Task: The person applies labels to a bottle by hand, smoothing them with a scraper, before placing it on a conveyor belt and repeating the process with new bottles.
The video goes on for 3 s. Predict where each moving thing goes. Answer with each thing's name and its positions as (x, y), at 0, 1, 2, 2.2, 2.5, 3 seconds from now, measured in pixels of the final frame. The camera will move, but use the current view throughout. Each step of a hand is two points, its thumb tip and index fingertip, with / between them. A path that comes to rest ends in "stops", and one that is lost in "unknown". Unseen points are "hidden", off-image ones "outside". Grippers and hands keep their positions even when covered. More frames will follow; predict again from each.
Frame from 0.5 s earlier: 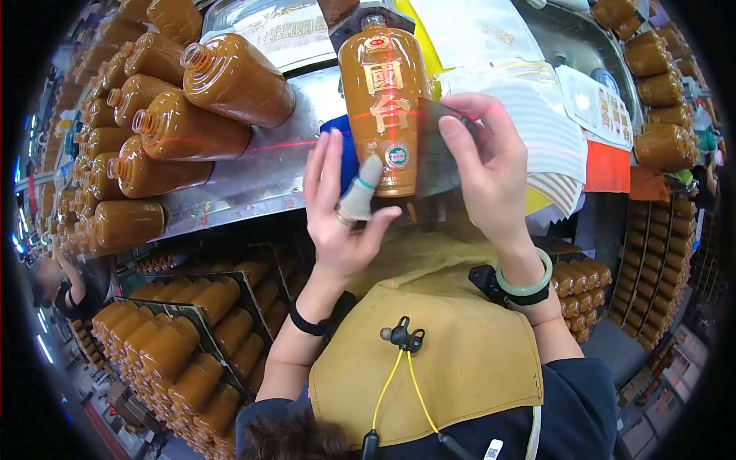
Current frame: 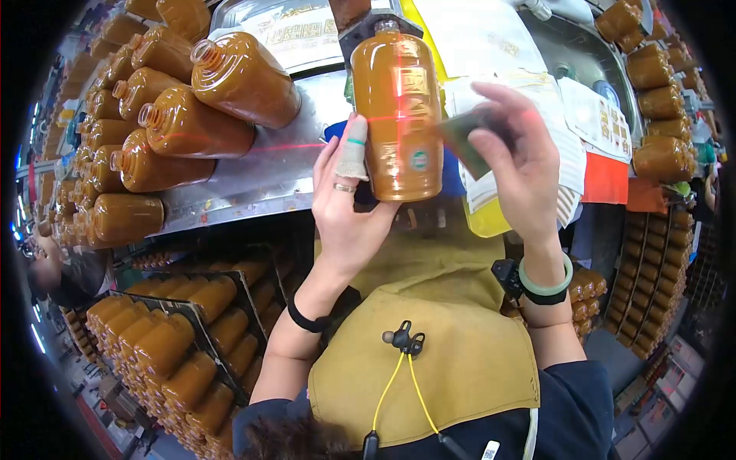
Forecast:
dark scraper: (474, 138) (448, 149) (424, 95) (418, 83) (399, 129) (508, 83)
left hand: (397, 180)/(360, 120) (403, 151)/(368, 92) (406, 196)/(340, 131) (405, 185)/(347, 123) (390, 192)/(348, 129) (392, 188)/(401, 179)
right hand: (482, 125)/(483, 92) (473, 156)/(470, 140) (415, 157)/(401, 151) (432, 91)/(424, 72) (413, 133)/(408, 108) (506, 78)/(518, 60)

